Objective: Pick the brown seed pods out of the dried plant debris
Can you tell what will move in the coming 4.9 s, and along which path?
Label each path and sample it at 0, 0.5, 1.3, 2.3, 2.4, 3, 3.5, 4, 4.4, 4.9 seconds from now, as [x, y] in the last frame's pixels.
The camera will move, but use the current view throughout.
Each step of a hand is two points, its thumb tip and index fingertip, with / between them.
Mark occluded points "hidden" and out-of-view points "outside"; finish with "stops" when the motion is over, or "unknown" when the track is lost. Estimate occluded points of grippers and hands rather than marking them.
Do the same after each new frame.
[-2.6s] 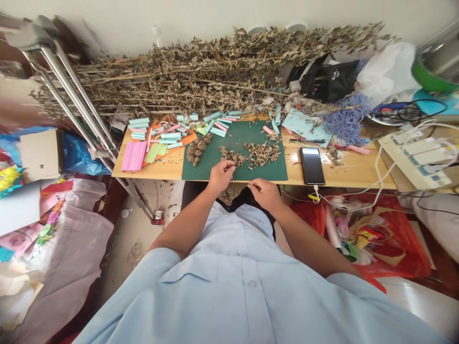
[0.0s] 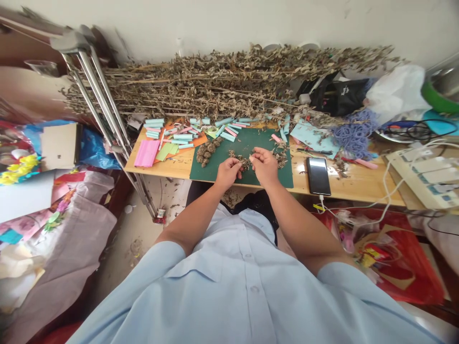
small clump of dried plant debris: [245, 163] [243, 165] [241, 164] [241, 164] [243, 164] [244, 165] [241, 165] [235, 166] [229, 163] [233, 165]
left hand: [242, 163]/[240, 166] [240, 162]/[238, 165] [240, 163]/[238, 165] [240, 162]/[240, 163] [240, 162]/[242, 159] [241, 158]/[245, 157] [240, 159]/[242, 161] [235, 159]/[238, 153] [228, 157]/[229, 161] [233, 161]/[235, 164]
right hand: [250, 156]/[253, 149] [254, 157]/[255, 155] [241, 161]/[243, 156] [246, 151]/[247, 151] [245, 153]/[246, 153] [250, 156]/[251, 156] [243, 156]/[244, 156] [237, 156]/[239, 157] [231, 154]/[235, 156] [231, 153]/[235, 156]

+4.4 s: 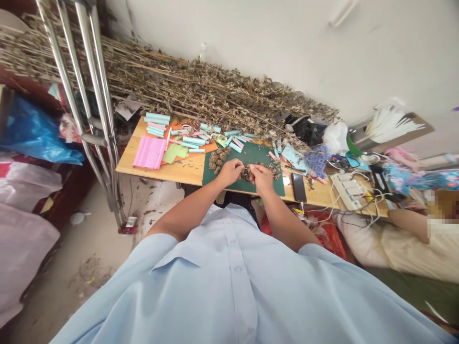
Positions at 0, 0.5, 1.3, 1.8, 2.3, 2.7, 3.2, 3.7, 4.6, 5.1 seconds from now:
left hand: [243, 167]/[243, 170] [248, 171]/[248, 173] [252, 172]/[252, 175] [253, 170]/[251, 174] [249, 168]/[246, 173] [247, 172]/[246, 177] [249, 171]/[247, 175] [247, 171]/[245, 176] [245, 197]/[245, 200] [253, 187]/[249, 189]
right hand: [250, 165]/[248, 167] [251, 164]/[249, 167] [257, 169]/[255, 172] [253, 173]/[252, 176] [254, 170]/[250, 168] [251, 173]/[249, 168] [252, 172]/[250, 167] [252, 175]/[251, 165] [275, 170]/[271, 167] [259, 165]/[256, 161]

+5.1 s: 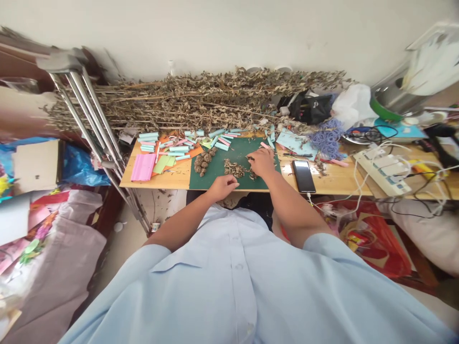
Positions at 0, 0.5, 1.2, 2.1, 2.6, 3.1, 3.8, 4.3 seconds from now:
left hand: [238, 185]/[236, 187] [237, 172]/[235, 170] [233, 170]/[233, 172] stops
right hand: [250, 160]/[247, 157] [244, 159]/[243, 160] [237, 167]/[237, 169] [234, 169]/[234, 168] [237, 166]/[237, 166] [238, 165]/[238, 166] [236, 167]/[235, 163] [237, 168]/[236, 170]

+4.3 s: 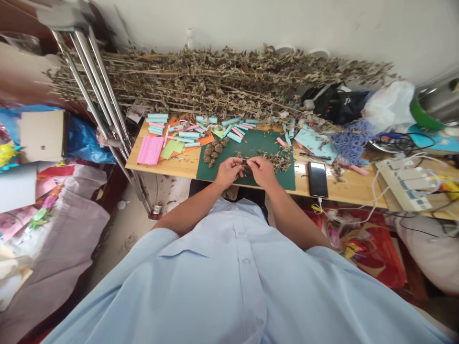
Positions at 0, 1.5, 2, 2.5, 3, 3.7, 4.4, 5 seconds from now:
left hand: [244, 167]/[242, 162] [245, 166]/[242, 163] [245, 167]/[244, 161] [246, 167]/[246, 167] [245, 166]/[247, 170] [244, 168]/[248, 171] [246, 168]/[248, 169] [242, 164]/[243, 169]

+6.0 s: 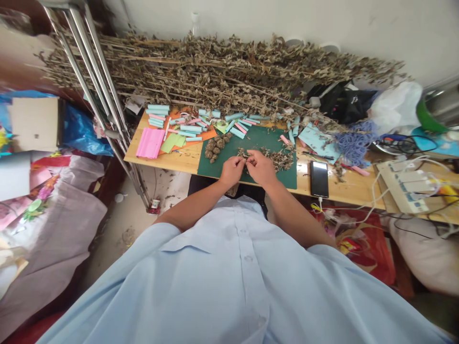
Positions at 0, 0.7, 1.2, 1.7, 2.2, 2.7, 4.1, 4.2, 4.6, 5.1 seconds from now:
right hand: [248, 163]/[246, 151] [255, 158]/[254, 152] [249, 164]/[247, 155] [249, 175]/[247, 168] [249, 166]/[250, 155] [250, 165]/[250, 154] [249, 165]/[251, 156] [250, 164]/[250, 155] [250, 164]/[252, 155] [252, 169]/[254, 161]

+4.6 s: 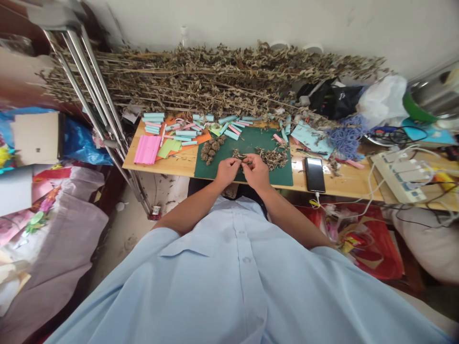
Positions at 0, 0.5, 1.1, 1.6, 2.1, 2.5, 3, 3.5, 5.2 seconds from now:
left hand: [239, 161]/[241, 168] [240, 158]/[239, 166] [239, 163]/[241, 162] [242, 165]/[238, 151] [242, 163]/[242, 158] [242, 163]/[243, 158] [241, 164]/[243, 164] [242, 165]/[244, 167] unknown
right hand: [245, 164]/[246, 155] [247, 169]/[248, 161] [246, 187]/[245, 180] [247, 167]/[246, 162] [243, 167]/[245, 160] [245, 166]/[248, 159] [245, 167]/[249, 160] [245, 167]/[249, 160] [250, 184]/[252, 178]

